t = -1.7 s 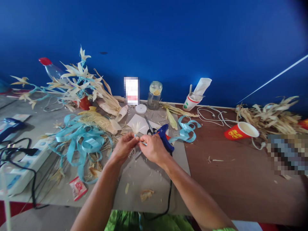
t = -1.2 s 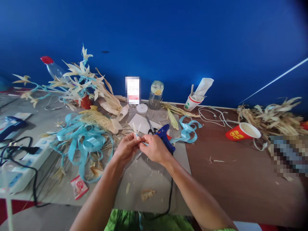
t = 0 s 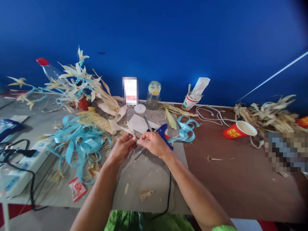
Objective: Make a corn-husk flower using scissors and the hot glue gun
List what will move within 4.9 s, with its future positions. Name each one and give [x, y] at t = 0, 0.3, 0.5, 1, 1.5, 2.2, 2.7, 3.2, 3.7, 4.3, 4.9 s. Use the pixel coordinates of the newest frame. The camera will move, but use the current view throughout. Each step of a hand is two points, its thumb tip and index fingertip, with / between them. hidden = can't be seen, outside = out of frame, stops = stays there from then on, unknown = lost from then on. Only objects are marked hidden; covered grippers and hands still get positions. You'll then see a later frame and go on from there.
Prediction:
blue hot glue gun: [163, 133] [163, 133] [163, 133] [163, 133] [163, 133] [161, 134] [164, 136] [209, 133] [164, 150] [154, 152] [152, 149]
right hand: [139, 142]/[140, 144] [139, 142]/[141, 143] [138, 142]/[140, 143] [139, 142]/[141, 143] [141, 142]/[143, 143] [160, 137]/[160, 134] [168, 142]/[167, 136] [186, 132]/[180, 125] [160, 157]/[156, 153] [154, 158]/[151, 153] [152, 156]/[151, 153]

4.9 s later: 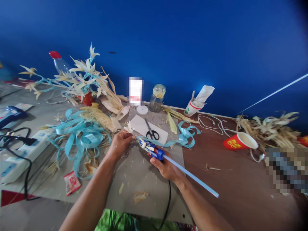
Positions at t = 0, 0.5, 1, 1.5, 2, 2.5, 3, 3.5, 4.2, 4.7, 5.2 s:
blue hot glue gun: [153, 150] [152, 150] [152, 150] [151, 150] [151, 149] [151, 150] [151, 150] [152, 149] [153, 148] [167, 140] [162, 137]
left hand: [138, 137]/[134, 140] [137, 136]/[134, 140] [137, 136]/[133, 140] [137, 136]/[133, 140] [136, 136]/[131, 139] [136, 136]/[132, 138] [136, 136]/[132, 138] [136, 136]/[132, 138] [136, 136]/[133, 139] [136, 136]/[132, 137] [133, 133]/[130, 135]
right hand: [151, 158]/[150, 155] [151, 158]/[150, 156] [150, 158]/[150, 157] [150, 158]/[149, 158] [150, 157]/[150, 157] [149, 158]/[149, 159] [150, 158]/[149, 159] [150, 157]/[150, 160] [151, 157]/[150, 160] [161, 148]/[164, 144] [159, 143]/[165, 140]

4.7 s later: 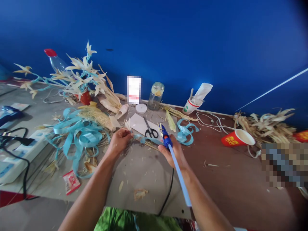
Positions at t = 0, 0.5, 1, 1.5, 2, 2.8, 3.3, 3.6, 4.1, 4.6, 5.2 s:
corn-husk flower: [128, 126] [129, 123] [123, 122] [133, 126] [153, 118] [146, 121] [146, 123] [145, 123] [145, 124] [139, 126] [133, 126]
blue hot glue gun: [166, 138] [161, 135] [159, 134] [164, 135] stops
light blue ribbon strip: [138, 137] [135, 134] [132, 132] [139, 132] [151, 125] [148, 127] [147, 128] [146, 128] [146, 128] [144, 128] [140, 130]
left hand: [135, 134]/[131, 136] [132, 132]/[129, 134] [128, 132]/[126, 130] [135, 135]/[134, 133] [128, 128]/[130, 127] [128, 129]/[129, 125] [131, 134]/[129, 128] [129, 130]/[129, 126] [128, 128]/[129, 125] [133, 130]/[135, 129] [137, 135]/[137, 133]
right hand: [160, 146]/[163, 142] [158, 141]/[164, 138] [158, 142]/[164, 138] [137, 135]/[137, 139] [150, 128]/[151, 133] [147, 130]/[147, 133] [146, 130]/[146, 134] [146, 131]/[146, 133] [145, 131]/[145, 135] [143, 132]/[143, 136] [140, 134]/[140, 139]

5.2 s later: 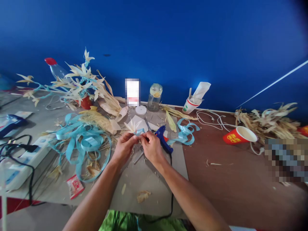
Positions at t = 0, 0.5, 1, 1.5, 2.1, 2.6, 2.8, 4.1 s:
corn-husk flower: [132, 128] [133, 132] [129, 132] [132, 130] [132, 127] [122, 127] [125, 134] [133, 133]
blue hot glue gun: [162, 137] [162, 137] [162, 137] [162, 137] [162, 138] [169, 148] stops
light blue ribbon strip: [140, 132] [142, 137] [141, 137] [142, 136] [142, 134] [135, 144] [138, 152] [145, 150]
left hand: [137, 137]/[137, 136] [140, 140]/[140, 144] [139, 137]/[140, 139] [139, 137]/[138, 135] [138, 136]/[137, 133] [127, 140]/[128, 136] [126, 149]/[130, 149] [138, 143]/[139, 142]
right hand: [140, 136]/[140, 141] [144, 132]/[142, 129] [145, 136]/[142, 133] [147, 134]/[145, 131] [163, 130]/[160, 128] [154, 149]/[149, 147] [157, 148]/[154, 149] [150, 134]/[149, 130]

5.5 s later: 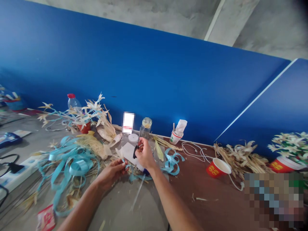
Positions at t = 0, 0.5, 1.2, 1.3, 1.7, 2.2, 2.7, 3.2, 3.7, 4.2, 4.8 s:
corn-husk flower: [120, 156] [121, 157] [118, 155] [118, 156] [115, 155] [119, 155] [115, 152] [115, 152] [115, 154] [114, 154] [112, 151]
black-handled scissors: [138, 148] [140, 164] [136, 174] [133, 176] [129, 174] [128, 175] [136, 175] [134, 178] [132, 178] stops
light blue ribbon strip: [131, 172] [131, 172] [128, 163] [128, 165] [127, 163] [126, 164] [127, 163] [125, 164] [127, 163] [125, 161] [124, 166]
left hand: [127, 163]/[127, 163] [128, 164]/[129, 164] [127, 162]/[127, 163] [127, 163]/[128, 163] [124, 160]/[124, 159] [126, 162]/[127, 164] [122, 159]/[123, 159] [121, 158]/[122, 157] [123, 159]/[122, 163] [123, 159]/[124, 161] [118, 157]/[120, 159]
right hand: [138, 149]/[139, 138] [146, 163]/[142, 157] [136, 175]/[137, 158] [133, 178]/[141, 153] [128, 177]/[132, 170] [133, 176]/[125, 176] [139, 177]/[133, 179] [133, 184]/[132, 184] [128, 181]/[129, 180] [135, 177]/[129, 180] [136, 179]/[128, 182]

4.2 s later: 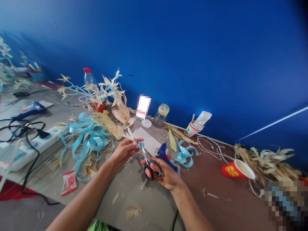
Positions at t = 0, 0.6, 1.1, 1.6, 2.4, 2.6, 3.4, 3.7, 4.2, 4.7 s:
light blue ribbon strip: [141, 146] [138, 150] stops
left hand: [138, 143]/[139, 145] [133, 140]/[134, 142] [135, 142]/[135, 139] [135, 140]/[134, 140] [136, 141]/[136, 143] stops
right hand: [151, 163]/[143, 164] [153, 166]/[142, 165] [151, 165]/[140, 165] [146, 165]/[139, 165] [147, 161]/[141, 165] [147, 161]/[141, 165] [147, 158]/[141, 163] stops

